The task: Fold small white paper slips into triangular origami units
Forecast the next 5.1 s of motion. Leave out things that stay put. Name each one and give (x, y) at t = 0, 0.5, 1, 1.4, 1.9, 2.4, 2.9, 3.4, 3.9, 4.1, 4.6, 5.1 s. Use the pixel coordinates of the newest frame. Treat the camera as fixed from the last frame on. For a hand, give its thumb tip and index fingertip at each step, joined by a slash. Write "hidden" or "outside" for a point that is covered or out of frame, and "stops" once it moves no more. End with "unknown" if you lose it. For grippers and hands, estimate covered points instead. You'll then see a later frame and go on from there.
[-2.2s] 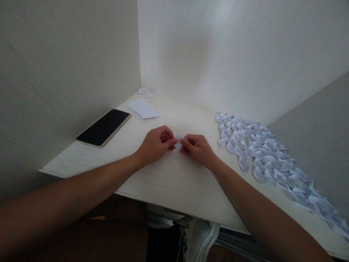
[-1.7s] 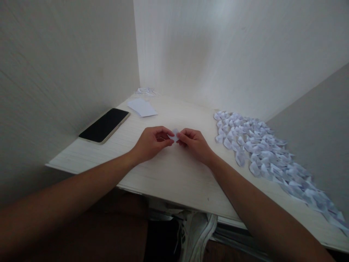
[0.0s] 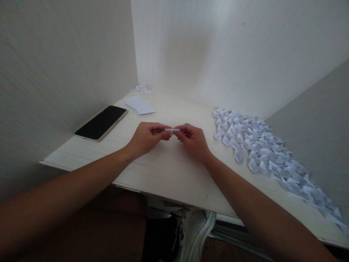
small folded white origami unit: (172, 130) (171, 135) (172, 137) (170, 134) (173, 133) (172, 128) (172, 129) (172, 132) (172, 136) stops
left hand: (175, 132)/(173, 129) (172, 132)/(171, 133) (174, 133)/(171, 135) (177, 138)/(172, 135) (172, 133)/(173, 127) (168, 128)/(170, 123) (170, 128)/(170, 124) (167, 131)/(171, 126) (170, 137)/(170, 131) (171, 139)/(170, 132) (171, 138)/(168, 134) (174, 132)/(171, 132)
right hand: (172, 130)/(173, 131) (171, 132)/(174, 137) (172, 133)/(176, 140) (171, 133)/(177, 141) (175, 131)/(179, 135) (175, 129)/(175, 127) (175, 128)/(176, 127) (175, 130)/(176, 127) (172, 137)/(173, 132) (172, 139)/(173, 134) (168, 137)/(172, 134) (170, 132)/(172, 132)

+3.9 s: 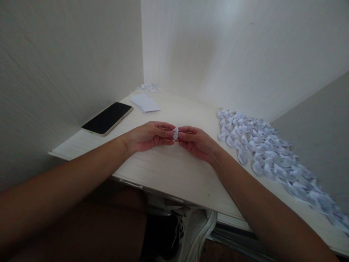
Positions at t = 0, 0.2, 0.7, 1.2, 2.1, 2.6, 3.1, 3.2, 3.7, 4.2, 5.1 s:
small folded white origami unit: (176, 134) (175, 136) (174, 135) (176, 133) (175, 131) (173, 128) (174, 126) (175, 125) (176, 128) (179, 126) (180, 126)
left hand: (173, 135)/(174, 129) (174, 136)/(174, 130) (174, 136)/(172, 132) (178, 130)/(175, 129) (176, 132)/(175, 142) (178, 133)/(172, 125) (175, 126)/(172, 124) (174, 124)/(172, 121) (174, 130)/(172, 129) (175, 128)/(175, 130) (176, 128)/(179, 129)
right hand: (176, 134)/(177, 130) (176, 136)/(177, 132) (172, 134)/(176, 132) (174, 129)/(176, 130) (177, 136)/(169, 129) (172, 133)/(171, 128) (175, 130)/(180, 125) (175, 129)/(180, 125) (179, 130)/(178, 131) (183, 126)/(181, 130) (184, 126)/(179, 130)

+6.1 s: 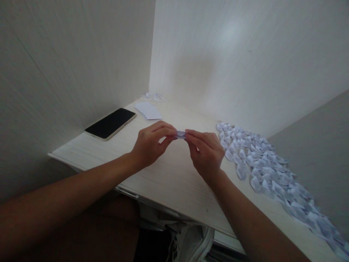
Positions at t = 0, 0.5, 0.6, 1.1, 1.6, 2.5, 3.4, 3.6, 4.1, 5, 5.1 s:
small folded white origami unit: (181, 135) (180, 135) (179, 136) (178, 138) (216, 134) hidden hidden hidden hidden hidden hidden
white paper slip: hidden hidden hidden hidden hidden hidden (153, 107) (171, 104) (182, 134) (181, 140) (181, 140)
white paper slip: (149, 111) (149, 111) (149, 111) (149, 111) (149, 111) (149, 111) (154, 107) (173, 103) (184, 135) (182, 141) (182, 141)
left hand: (178, 135)/(179, 136) (178, 136)/(177, 135) (178, 135)/(176, 135) (175, 139)/(175, 137) (170, 142)/(170, 140) (163, 127)/(164, 127) (154, 107)/(155, 106) (163, 100)/(162, 95) (175, 129)/(168, 123) (178, 152)/(182, 133) (179, 152)/(182, 133)
right hand: (186, 137)/(180, 137) (184, 138)/(180, 138) (184, 138)/(180, 139) (181, 138)/(181, 139) (219, 134)/(218, 135) (254, 128)/(240, 132) (244, 126)/(236, 134) (222, 123)/(217, 130) (190, 133)/(194, 131) (186, 134)/(188, 135) (190, 131)/(189, 135)

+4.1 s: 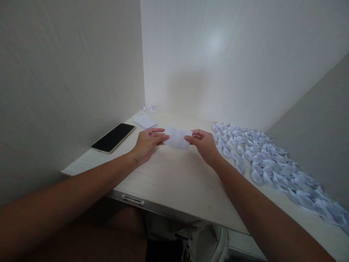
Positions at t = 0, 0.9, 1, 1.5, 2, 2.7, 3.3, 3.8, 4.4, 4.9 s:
white paper slip: (177, 138) (177, 144) (177, 144) (176, 141) (175, 141) (181, 140) (176, 145) (179, 144) (182, 149) (173, 140)
white paper slip: (177, 138) (176, 144) (176, 144) (174, 140) (173, 141) (173, 141) (161, 132) (154, 128) (143, 123) (143, 123)
left hand: (170, 135)/(164, 130) (176, 156)/(177, 138) (178, 156)/(177, 137) (179, 156)/(176, 136) (179, 155)/(174, 137) (179, 157)/(175, 136) (157, 129)/(154, 125) unknown
right hand: (183, 136)/(188, 135) (180, 138)/(183, 138) (183, 134)/(184, 138) (184, 135)/(182, 137) (178, 146)/(177, 131) (175, 149)/(181, 127) (179, 146)/(179, 139) (182, 142)/(185, 131) (179, 142)/(185, 134) (177, 142)/(180, 140)

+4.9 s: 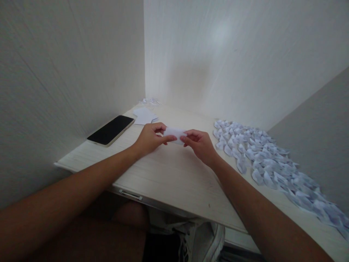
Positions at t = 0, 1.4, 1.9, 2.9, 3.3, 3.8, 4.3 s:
left hand: (177, 138)/(171, 135) (176, 133)/(173, 127) (175, 132)/(173, 126) (175, 133)/(172, 126) (175, 132)/(173, 126) (176, 133)/(172, 128) (176, 133)/(172, 128)

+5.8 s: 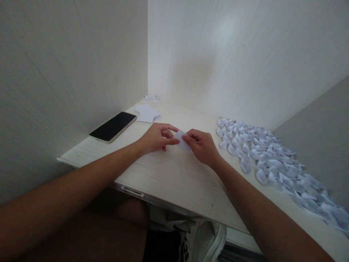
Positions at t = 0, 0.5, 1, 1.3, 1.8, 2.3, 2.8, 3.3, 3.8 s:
left hand: (181, 143)/(180, 134) (180, 141)/(180, 135) (182, 146)/(180, 141) (181, 147)/(175, 149) (180, 146)/(173, 150) (181, 140)/(176, 150) (181, 146)/(174, 151) (182, 145)/(171, 150) (181, 148)/(174, 151)

